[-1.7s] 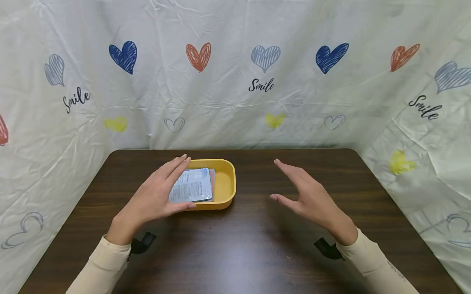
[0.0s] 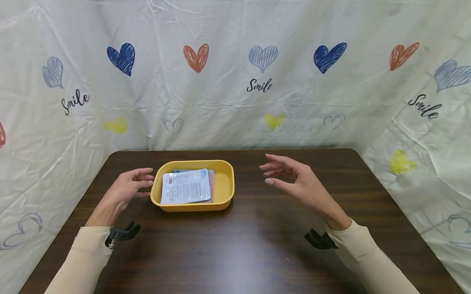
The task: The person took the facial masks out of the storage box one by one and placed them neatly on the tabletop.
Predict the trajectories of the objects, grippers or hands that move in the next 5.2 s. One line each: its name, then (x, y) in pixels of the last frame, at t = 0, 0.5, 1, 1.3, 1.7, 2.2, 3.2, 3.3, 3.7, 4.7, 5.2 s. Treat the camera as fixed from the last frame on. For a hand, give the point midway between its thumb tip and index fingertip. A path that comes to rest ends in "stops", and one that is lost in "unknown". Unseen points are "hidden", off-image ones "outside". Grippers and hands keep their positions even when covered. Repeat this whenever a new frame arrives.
right hand: (274, 171) (268, 169) (255, 166) (249, 165) (240, 160) (228, 163) (202, 165) (201, 166) (199, 170) (205, 165) (206, 177)

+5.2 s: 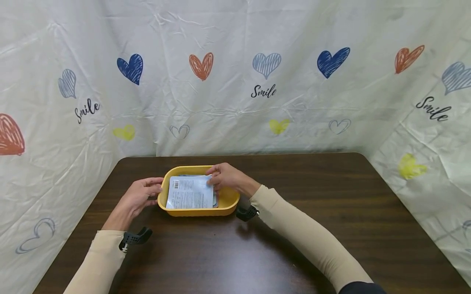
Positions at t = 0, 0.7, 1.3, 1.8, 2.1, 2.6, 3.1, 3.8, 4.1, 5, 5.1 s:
light blue facial mask packet: (191, 193) (191, 191) (194, 188) (203, 182) (212, 179) (227, 174) (243, 172) (259, 172) (265, 172) (267, 183) (266, 183)
right hand: (212, 181) (209, 184) (212, 177) (222, 170) (232, 166) (248, 161) (263, 160) (280, 162) (287, 163) (288, 171) (287, 171)

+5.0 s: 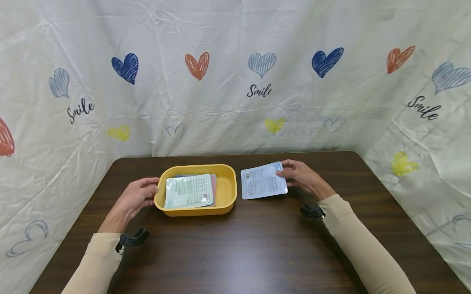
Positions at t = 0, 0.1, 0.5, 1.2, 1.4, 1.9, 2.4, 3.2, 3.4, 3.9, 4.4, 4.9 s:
right hand: (284, 170) (284, 170) (285, 170) (291, 169) (291, 166) (285, 163) (271, 161) (250, 159) (246, 158) (230, 159) (217, 164) (208, 169)

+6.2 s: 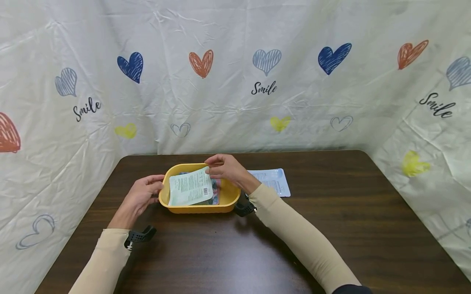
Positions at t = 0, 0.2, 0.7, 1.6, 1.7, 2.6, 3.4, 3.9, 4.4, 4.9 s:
pale green facial mask packet: (191, 187) (190, 187) (192, 189) (193, 186) (194, 186) (203, 181) (220, 174) (234, 173) (250, 171) (262, 169)
right hand: (212, 168) (212, 170) (209, 181) (210, 178) (211, 178) (222, 168) (240, 161) (255, 160) (270, 159) (283, 158)

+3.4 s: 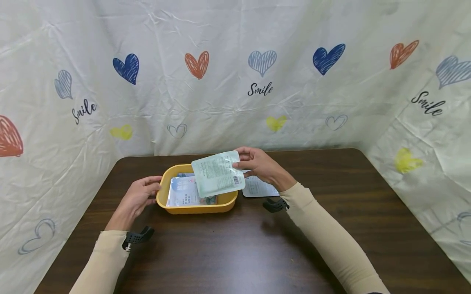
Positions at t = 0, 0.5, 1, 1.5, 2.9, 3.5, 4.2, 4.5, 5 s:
pale green facial mask packet: (218, 174) (230, 172) (244, 169) (250, 167) (270, 170) (286, 173) (294, 174) stops
right hand: (238, 161) (252, 160) (267, 158) (279, 157) (316, 162) (327, 163) (332, 163) stops

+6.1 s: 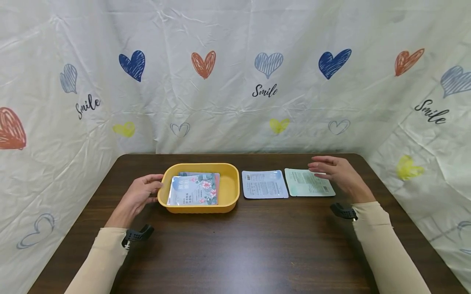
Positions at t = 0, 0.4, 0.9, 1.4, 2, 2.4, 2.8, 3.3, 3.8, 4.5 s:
right hand: (321, 161) (303, 162) (285, 160) (272, 158) (256, 159) (240, 162) (230, 165) (218, 168) (211, 173) (212, 174)

